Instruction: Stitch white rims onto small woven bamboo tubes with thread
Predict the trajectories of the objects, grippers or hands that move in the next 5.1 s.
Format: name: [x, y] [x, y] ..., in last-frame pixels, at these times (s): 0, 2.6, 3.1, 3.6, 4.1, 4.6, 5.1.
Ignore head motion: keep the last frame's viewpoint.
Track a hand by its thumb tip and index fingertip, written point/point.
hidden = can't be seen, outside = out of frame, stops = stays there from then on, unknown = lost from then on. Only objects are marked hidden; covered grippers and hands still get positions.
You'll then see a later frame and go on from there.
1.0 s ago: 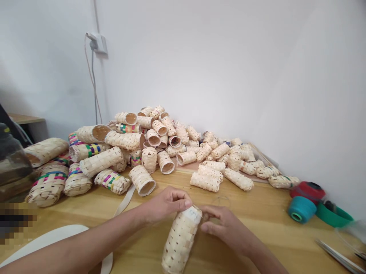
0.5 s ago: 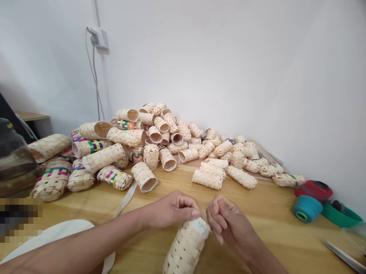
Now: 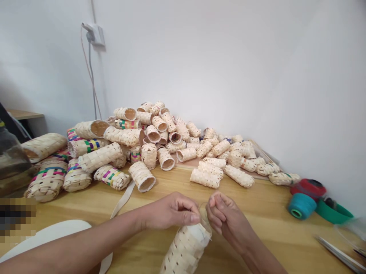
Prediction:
small woven bamboo tube with white rim: [185, 250] hidden [175, 177] [183, 195] [184, 195] [186, 195] [188, 206]
sewing needle with thin thread: [208, 204] outside outside [277, 189] [207, 164] [215, 167] [206, 189]

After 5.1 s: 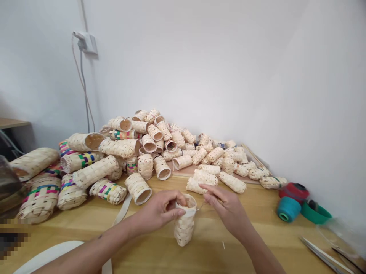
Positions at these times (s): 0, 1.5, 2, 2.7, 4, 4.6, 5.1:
small woven bamboo tube with white rim: [185, 221] [187, 208] [187, 207] [185, 218] [183, 227] stops
sewing needle with thin thread: [202, 202] [197, 210] [196, 211] [192, 219] [193, 224] [193, 222] [191, 214]
left hand: [185, 211]/[184, 210] [186, 221]/[175, 233] [188, 221]/[176, 233] [189, 222]/[181, 224] [190, 230]/[183, 231] [191, 231]/[183, 232] [191, 227]/[185, 226]
right hand: [205, 194]/[199, 190] [203, 209]/[199, 218] [203, 208]/[198, 219] [199, 215]/[194, 223] [200, 217]/[196, 229] [202, 214]/[196, 229] [198, 214]/[192, 220]

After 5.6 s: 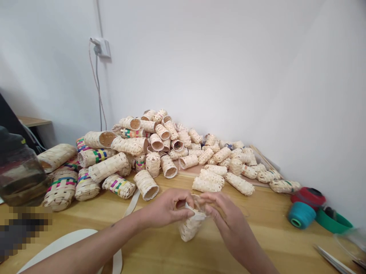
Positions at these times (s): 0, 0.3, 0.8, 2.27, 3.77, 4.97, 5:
small woven bamboo tube with white rim: [192, 221] [193, 218] [197, 227] [188, 193] [199, 222] [197, 215] [197, 215]
sewing needle with thin thread: [197, 199] [205, 193] hidden [233, 225] hidden [202, 207] [202, 207]
left hand: [197, 216]/[192, 214] [195, 202]/[189, 204] [197, 208]/[193, 213] [189, 201]/[189, 206] [197, 214]/[196, 219] [197, 205]/[196, 210] [197, 205]/[196, 210]
right hand: [207, 206]/[200, 202] [215, 199]/[207, 196] [200, 209]/[197, 214] [247, 235]/[245, 224] [207, 213]/[200, 208] [209, 210]/[200, 207] [208, 210]/[200, 207]

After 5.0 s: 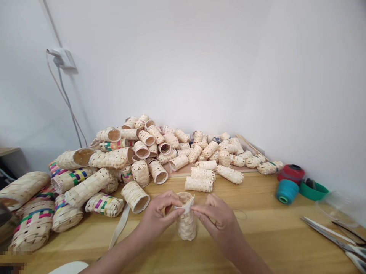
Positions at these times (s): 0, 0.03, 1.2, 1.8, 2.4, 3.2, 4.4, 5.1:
small woven bamboo tube with white rim: [187, 218] [187, 218] [180, 200] [181, 200] [190, 211] [185, 229] stops
sewing needle with thin thread: [192, 208] [192, 208] [191, 213] hidden hidden [263, 191] [242, 181] [200, 219]
left hand: [185, 207]/[186, 213] [185, 207]/[186, 213] [185, 214]/[187, 221] [187, 215]/[191, 215] [190, 219]/[194, 222] [183, 218]/[184, 223] [185, 220]/[186, 223] [188, 225]/[189, 230]
right hand: [198, 210]/[189, 208] [197, 210]/[189, 208] [191, 211]/[192, 223] [195, 211]/[188, 209] [196, 215]/[195, 223] [267, 169]/[269, 179] [240, 179]/[240, 184] [197, 218]/[204, 230]

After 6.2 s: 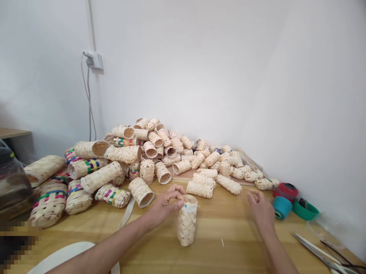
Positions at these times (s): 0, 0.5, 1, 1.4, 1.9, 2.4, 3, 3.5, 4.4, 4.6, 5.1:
small woven bamboo tube with white rim: [187, 221] [186, 217] [191, 219] [186, 210] [184, 215] [192, 223] [194, 224] [189, 216] [197, 206] [198, 206] [205, 201]
sewing needle with thin thread: [247, 193] [195, 208] [203, 208] [204, 211] [231, 192] [199, 204] [201, 207] [198, 209] [193, 212] [190, 210] [188, 200]
left hand: [186, 202]/[183, 209] [184, 196]/[181, 204] [193, 201]/[189, 210] [185, 191]/[183, 198] [183, 194]/[180, 202] [191, 204]/[190, 210] [194, 210]/[194, 216] [187, 200]/[188, 209] [193, 211]/[192, 217] [194, 210]/[189, 213] [176, 185]/[181, 190]
right hand: [248, 190]/[247, 192] [199, 210]/[195, 213] [205, 210]/[203, 215] [202, 211]/[207, 217] [238, 193]/[234, 195] [201, 209]/[200, 206] [202, 209]/[201, 213] [207, 234]/[202, 234] [198, 213]/[195, 215] [200, 211]/[198, 214] [211, 200]/[209, 204]

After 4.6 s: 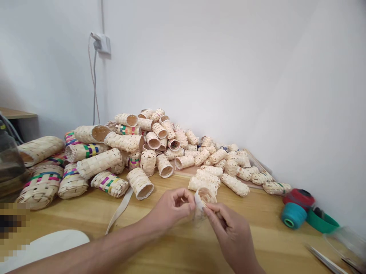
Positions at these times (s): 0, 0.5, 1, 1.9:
small woven bamboo tube with white rim: [203, 203] [211, 199] [215, 196] [222, 191]
sewing needle with thin thread: [193, 207] [192, 195] [190, 195] [190, 199]
left hand: [199, 208]/[192, 211] [180, 177]/[185, 183] [176, 175]/[191, 170] [193, 196]/[200, 227]
right hand: [206, 210]/[202, 212] [218, 199]/[215, 203] [225, 196]/[222, 199] [233, 192]/[231, 196]

